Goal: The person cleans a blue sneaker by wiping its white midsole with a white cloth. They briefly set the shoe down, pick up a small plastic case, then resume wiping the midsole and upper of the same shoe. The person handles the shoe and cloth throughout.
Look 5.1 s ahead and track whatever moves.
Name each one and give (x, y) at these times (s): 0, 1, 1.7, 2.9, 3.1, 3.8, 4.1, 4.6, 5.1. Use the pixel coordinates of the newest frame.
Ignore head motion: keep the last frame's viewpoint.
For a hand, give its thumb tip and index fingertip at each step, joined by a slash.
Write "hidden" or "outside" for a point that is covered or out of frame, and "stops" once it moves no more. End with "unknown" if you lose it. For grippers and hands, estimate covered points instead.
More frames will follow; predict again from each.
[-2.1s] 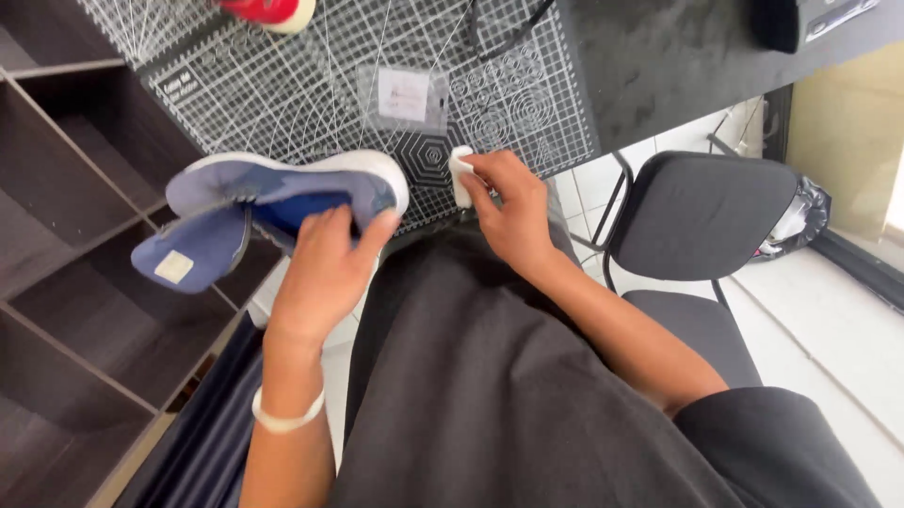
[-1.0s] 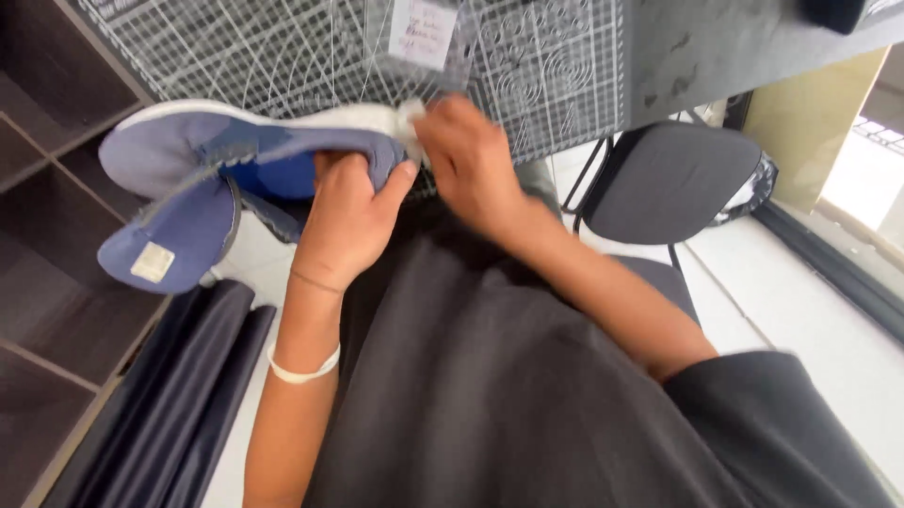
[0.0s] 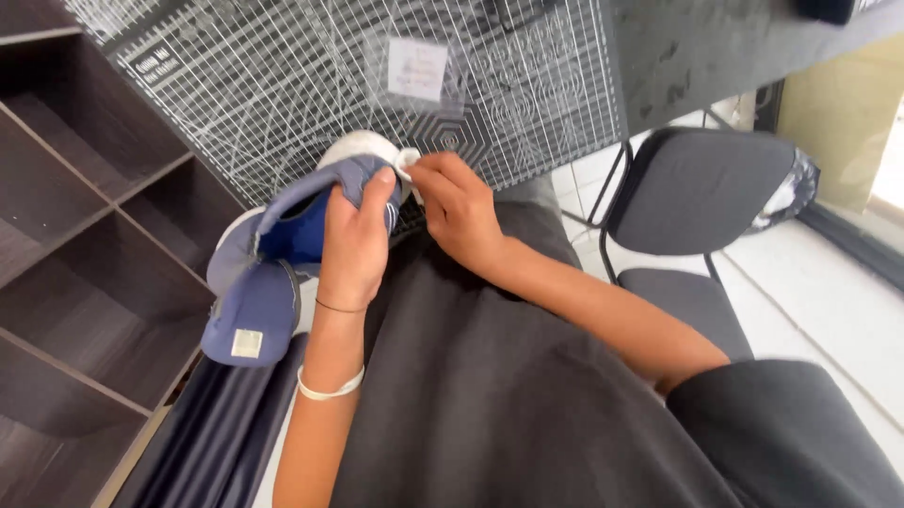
blue sneaker with white midsole: (294, 229) (378, 220) (364, 214) (363, 213) (365, 211) (366, 213) (368, 218) (342, 203) (342, 209)
small white cloth: (410, 165) (459, 172) (344, 101) (388, 104) (382, 108) (401, 124) (404, 133) (351, 152) (378, 182)
left hand: (389, 165)/(387, 158) (401, 170)/(388, 191) (393, 158)/(376, 164) (388, 157)/(379, 174) (388, 159)/(381, 166) (387, 154)/(376, 162) (377, 160)/(372, 152) (312, 158)/(308, 128) (301, 158)/(315, 135)
right hand: (423, 176)/(404, 175) (464, 173)/(464, 167) (355, 96)/(364, 117) (411, 119)/(390, 111) (414, 118)/(387, 118) (417, 138)/(401, 142) (410, 150)/(404, 156) (369, 172)/(354, 172) (386, 195)/(386, 206)

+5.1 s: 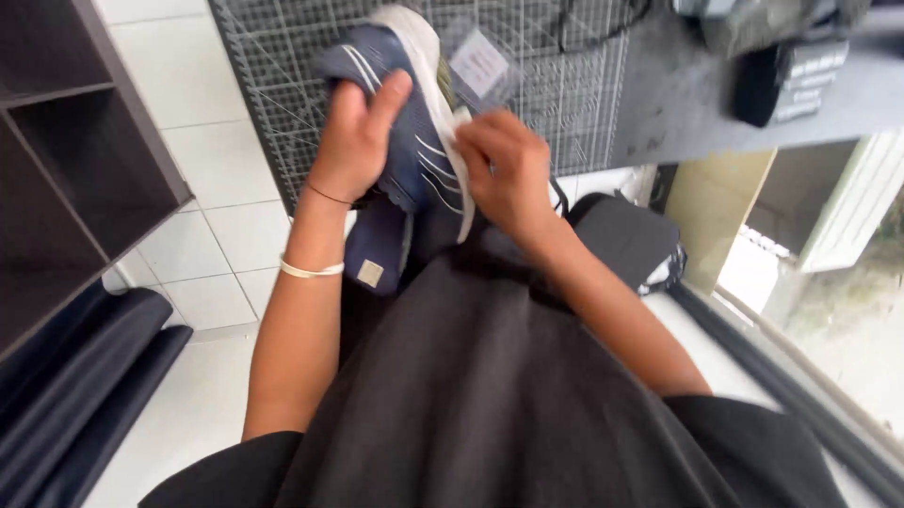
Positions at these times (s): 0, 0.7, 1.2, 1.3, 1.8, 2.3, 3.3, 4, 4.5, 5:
blue sneaker with white midsole: (407, 141) (394, 118) (379, 113) (378, 112) (387, 110) (385, 90) (371, 105) (378, 104) (377, 92) (398, 115)
small white cloth: (460, 121) (479, 193) (446, 119) (426, 82) (445, 91) (494, 175) (479, 129) (488, 158) (486, 199) (633, 23)
left hand: (400, 75)/(400, 65) (384, 115)/(388, 74) (430, 129)/(416, 106) (426, 127)/(417, 104) (423, 126)/(415, 102) (446, 85)/(440, 84) (432, 107)/(418, 87) (435, 107)/(409, 88) (440, 105)/(418, 83) (501, 210)/(444, 218)
right hand: (464, 135)/(459, 147) (488, 192)/(489, 187) (470, 135)/(460, 138) (444, 95)/(435, 95) (458, 105)/(474, 129) (509, 179)/(510, 176) (506, 143)/(506, 144) (499, 164)/(501, 161) (502, 214)/(505, 212) (771, 94)/(773, 75)

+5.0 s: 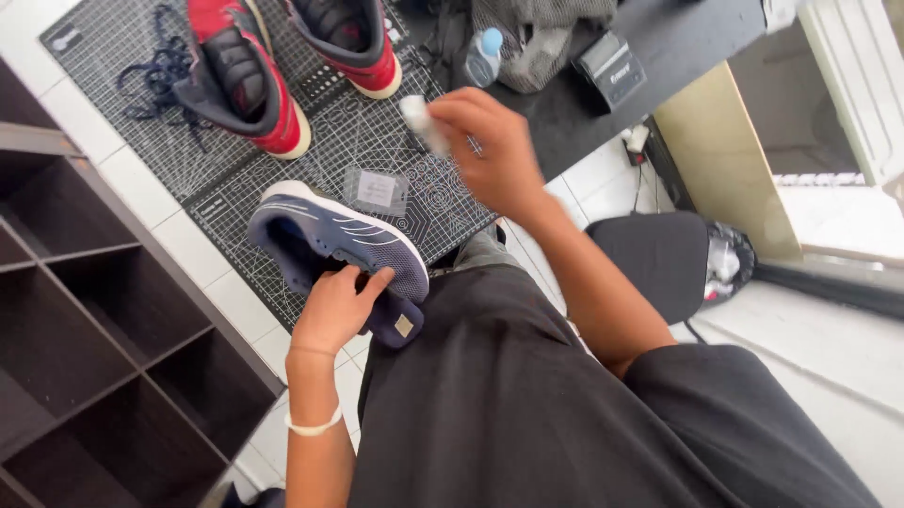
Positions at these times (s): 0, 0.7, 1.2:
small white cloth: (420, 120) (523, 169) (513, 119)
left hand: (389, 269)/(367, 295) (313, 271)/(317, 274) (456, 298)/(467, 306)
right hand: (440, 121)/(428, 114) (559, 162)/(548, 149) (611, 195)/(611, 212)

